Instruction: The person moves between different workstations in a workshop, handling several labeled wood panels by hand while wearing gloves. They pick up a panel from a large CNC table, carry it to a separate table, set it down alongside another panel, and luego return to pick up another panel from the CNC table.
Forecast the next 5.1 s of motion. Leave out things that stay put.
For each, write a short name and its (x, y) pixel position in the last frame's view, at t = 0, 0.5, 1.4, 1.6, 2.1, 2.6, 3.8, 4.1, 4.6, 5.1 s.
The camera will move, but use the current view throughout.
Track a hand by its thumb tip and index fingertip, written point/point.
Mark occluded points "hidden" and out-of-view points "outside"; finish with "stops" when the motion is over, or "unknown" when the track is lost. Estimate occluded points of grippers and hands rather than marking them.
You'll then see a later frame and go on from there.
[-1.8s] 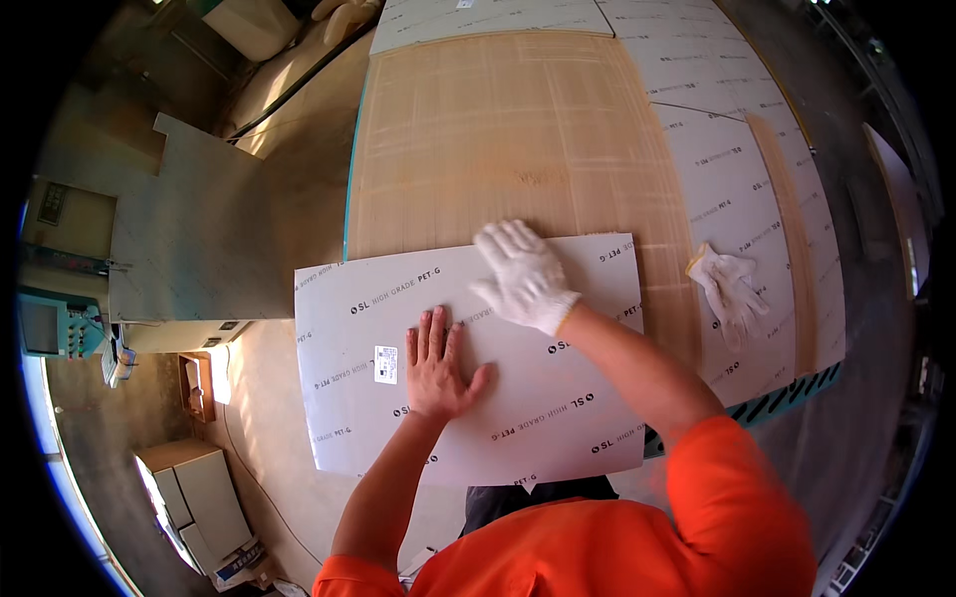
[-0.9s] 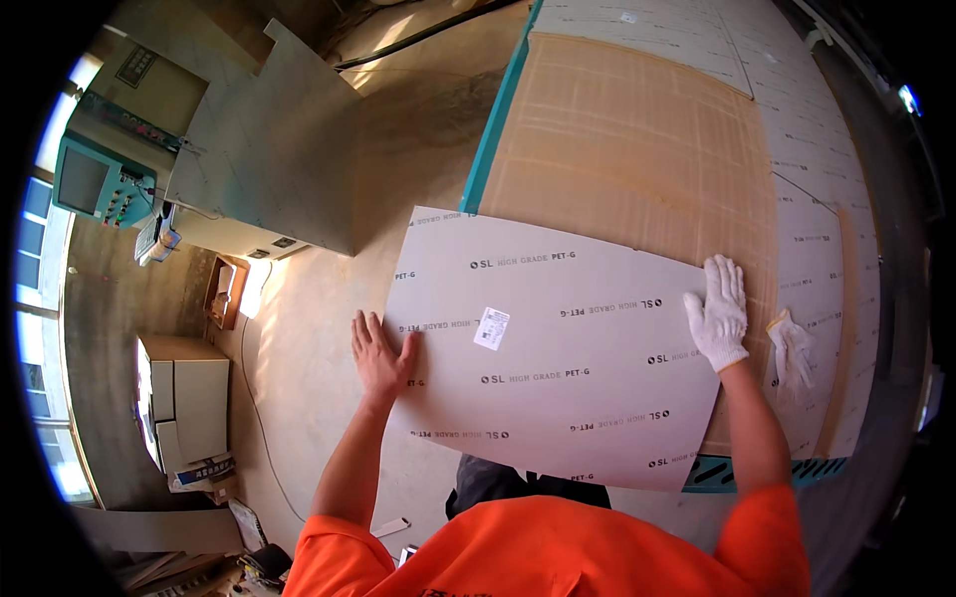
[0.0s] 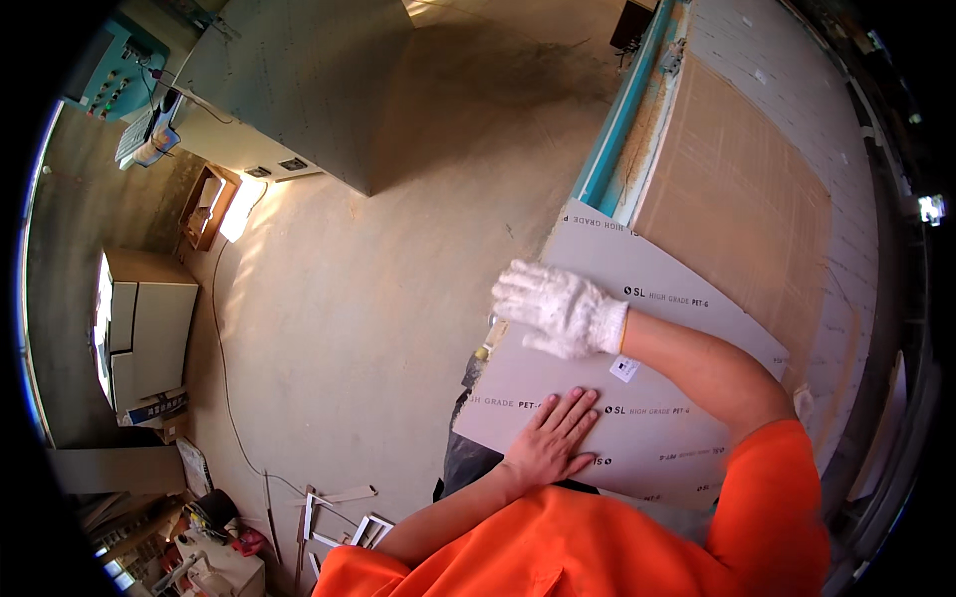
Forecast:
white film-covered wood panel: (627, 358) (627, 358) (627, 358) (629, 365) (626, 368) (641, 370) (645, 374) (645, 374) (654, 376) (689, 363)
left hand: (594, 456)/(592, 407) (594, 450)/(588, 406) (470, 322)/(450, 306) (523, 337)/(504, 323) (506, 327)/(494, 307) (494, 315)/(476, 308) (343, 350)/(347, 352) (378, 325)/(382, 329) (493, 284)/(483, 292) (469, 229)/(471, 239)
right hand: (530, 340)/(502, 305) (477, 429)/(457, 397) (685, 435)/(723, 416) (496, 413)/(555, 376) (688, 469)/(723, 471) (614, 369)/(660, 336) (416, 435)/(417, 373) (612, 360)/(657, 325) (722, 463)/(748, 457) (785, 431)/(770, 409)

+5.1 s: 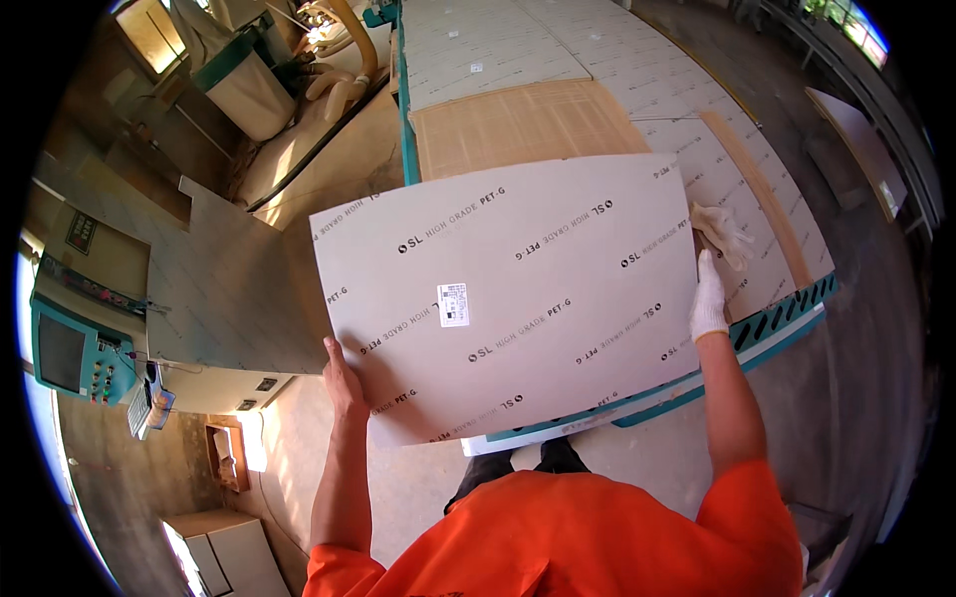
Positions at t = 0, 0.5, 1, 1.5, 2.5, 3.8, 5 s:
white film-covered wood panel: (511, 296) (512, 331) (544, 334) (544, 342) (536, 352) (546, 339) (546, 339)
left hand: (324, 334)/(348, 342) (255, 306)/(291, 273) (406, 323)/(407, 321) (415, 351)/(413, 364) (410, 365)/(412, 373) (532, 401)/(510, 366) (524, 374)/(493, 342)
right hand: (705, 250)/(681, 252) (711, 274)/(688, 248) (681, 303)/(680, 277) (647, 258)/(656, 225) (510, 265)/(521, 230) (406, 268)/(412, 247) (407, 375)/(384, 354)

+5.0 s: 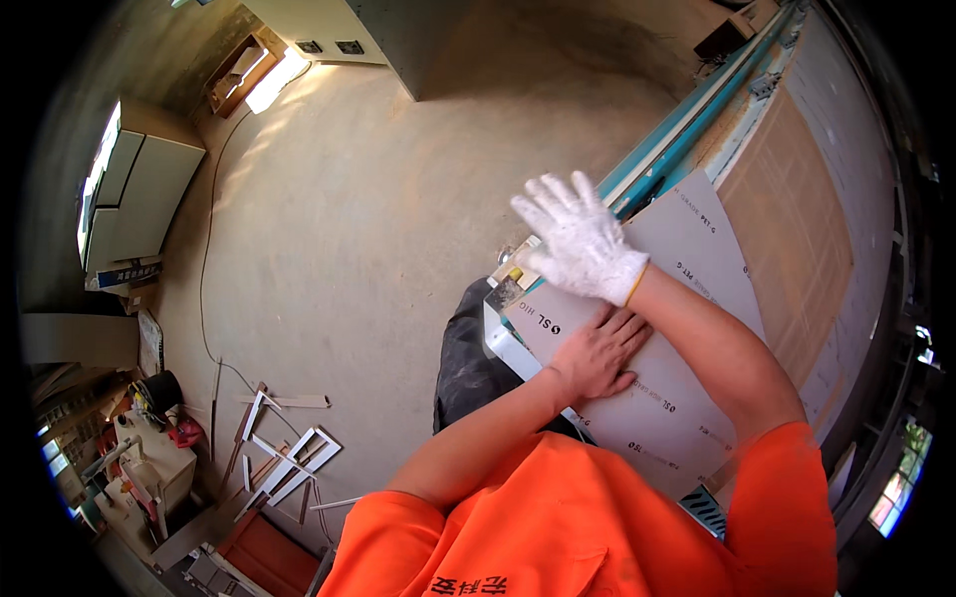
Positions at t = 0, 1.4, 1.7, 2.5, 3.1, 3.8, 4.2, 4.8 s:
left hand: (633, 377)/(648, 324) (618, 257)/(651, 239) (632, 280)/(663, 262) (613, 246)/(651, 232) (698, 335)/(723, 316) (704, 347)/(728, 319) (706, 361)/(734, 329) (710, 347)/(736, 316)
right hand: (557, 242)/(557, 192) (674, 438)/(702, 435) (602, 389)/(650, 394) (630, 427)/(668, 447) (644, 471)/(680, 474) (622, 489)/(674, 474) (764, 367)/(796, 368) (553, 538)/(591, 523)

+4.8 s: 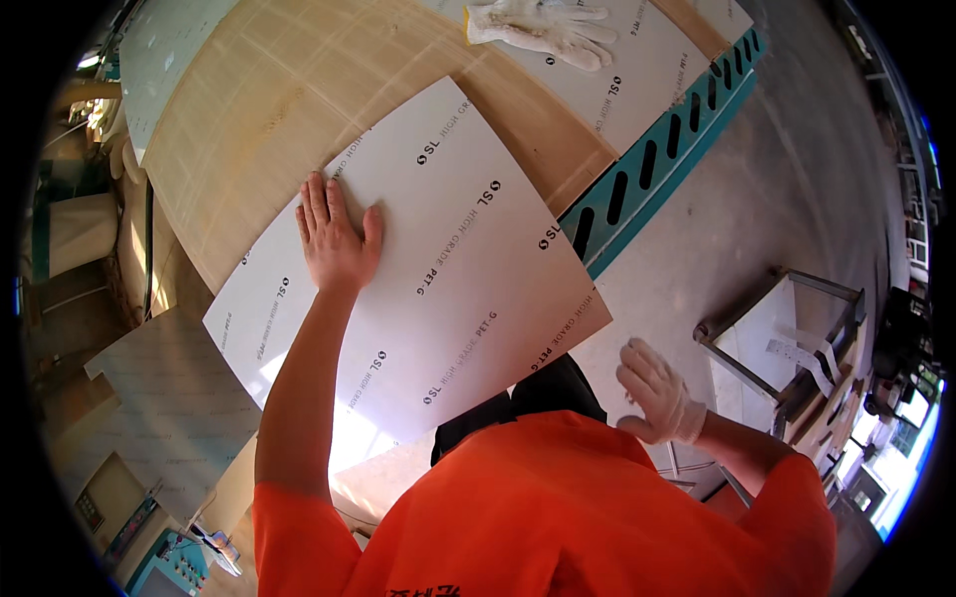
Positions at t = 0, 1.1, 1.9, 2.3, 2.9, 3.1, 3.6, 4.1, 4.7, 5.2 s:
white film-covered wood panel: (406, 269) (406, 269) (406, 269) (406, 269) (397, 273) (404, 271) (357, 286) (232, 163) (229, 190) (230, 195)
left hand: (369, 212)/(327, 184) (303, 307)/(268, 296) (301, 300)/(267, 286) (310, 301)/(276, 285) (494, 317)/(474, 267) (301, 336)/(274, 323) (361, 462)/(348, 457) (230, 268)/(243, 253) (200, 271)/(210, 261) (207, 266)/(213, 257)
right hand: (615, 427)/(611, 379) (474, 130)/(462, 74) (478, 162)/(481, 97) (620, 406)/(630, 363) (567, 339)/(546, 297) (578, 331)/(552, 296) (575, 317)/(509, 285) outside outside outside

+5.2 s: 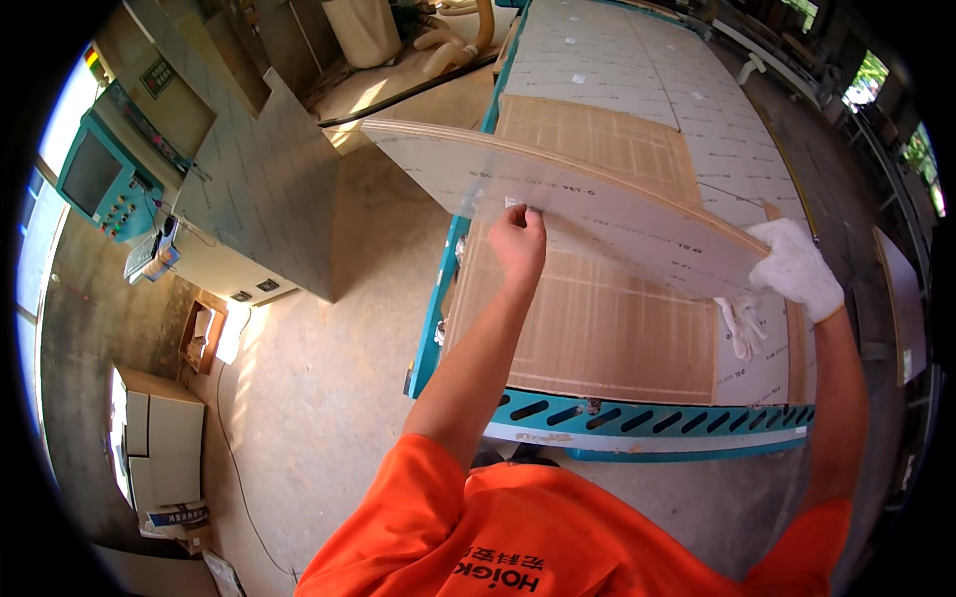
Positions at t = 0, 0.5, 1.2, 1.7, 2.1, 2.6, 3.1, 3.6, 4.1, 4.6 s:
white film-covered wood panel: (571, 206) (568, 214) (546, 329) (544, 341) (544, 339) (546, 340) (543, 336) (548, 343) (660, 422) outside
small white label sticker: (512, 203) (512, 211) (383, 311) (537, 316) (538, 339) (547, 337) (543, 343) (543, 343) (543, 343) hidden
left hand: (529, 209)/(529, 209) (516, 219)/(520, 225) (392, 350)/(396, 350) (510, 326)/(512, 325) (512, 360)/(517, 350) (542, 398)/(535, 354) (534, 402)/(537, 362) (443, 271)/(434, 277) (471, 353)/(490, 337) unknown
right hand: (760, 278)/(747, 250) (760, 288)/(745, 263) (667, 434)/(662, 402) (609, 448)/(610, 427) (607, 447)/(608, 427) (609, 448)/(611, 426) (603, 451)/(609, 429) (592, 452)/(593, 441) (669, 554)/(675, 521) outside/(704, 572)

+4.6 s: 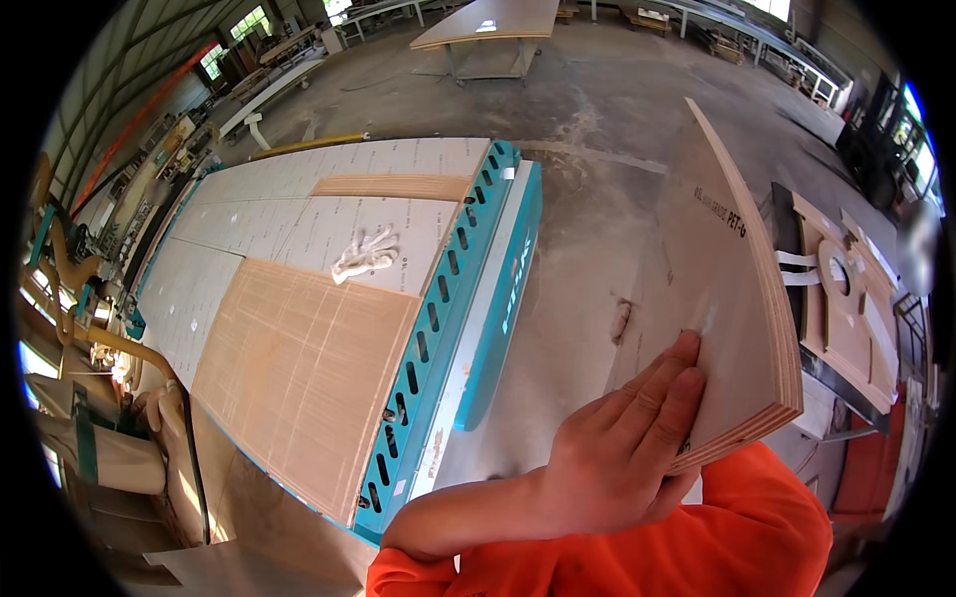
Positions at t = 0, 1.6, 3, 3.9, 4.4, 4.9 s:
white film-covered wood panel: (710, 298) (639, 59) (473, 41) (453, 42) stops
left hand: (687, 439)/(686, 359) (573, 74)/(580, 85) (438, 73)/(442, 82) (448, 70)/(453, 75) (474, 40)/(472, 39) (503, 42)/(503, 37)
right hand: (662, 286)/(631, 284) (662, 33)/(652, 37) (500, 17)/(501, 22) (461, 24)/(466, 28) (502, 36)/(503, 40) (510, 53)/(514, 61)

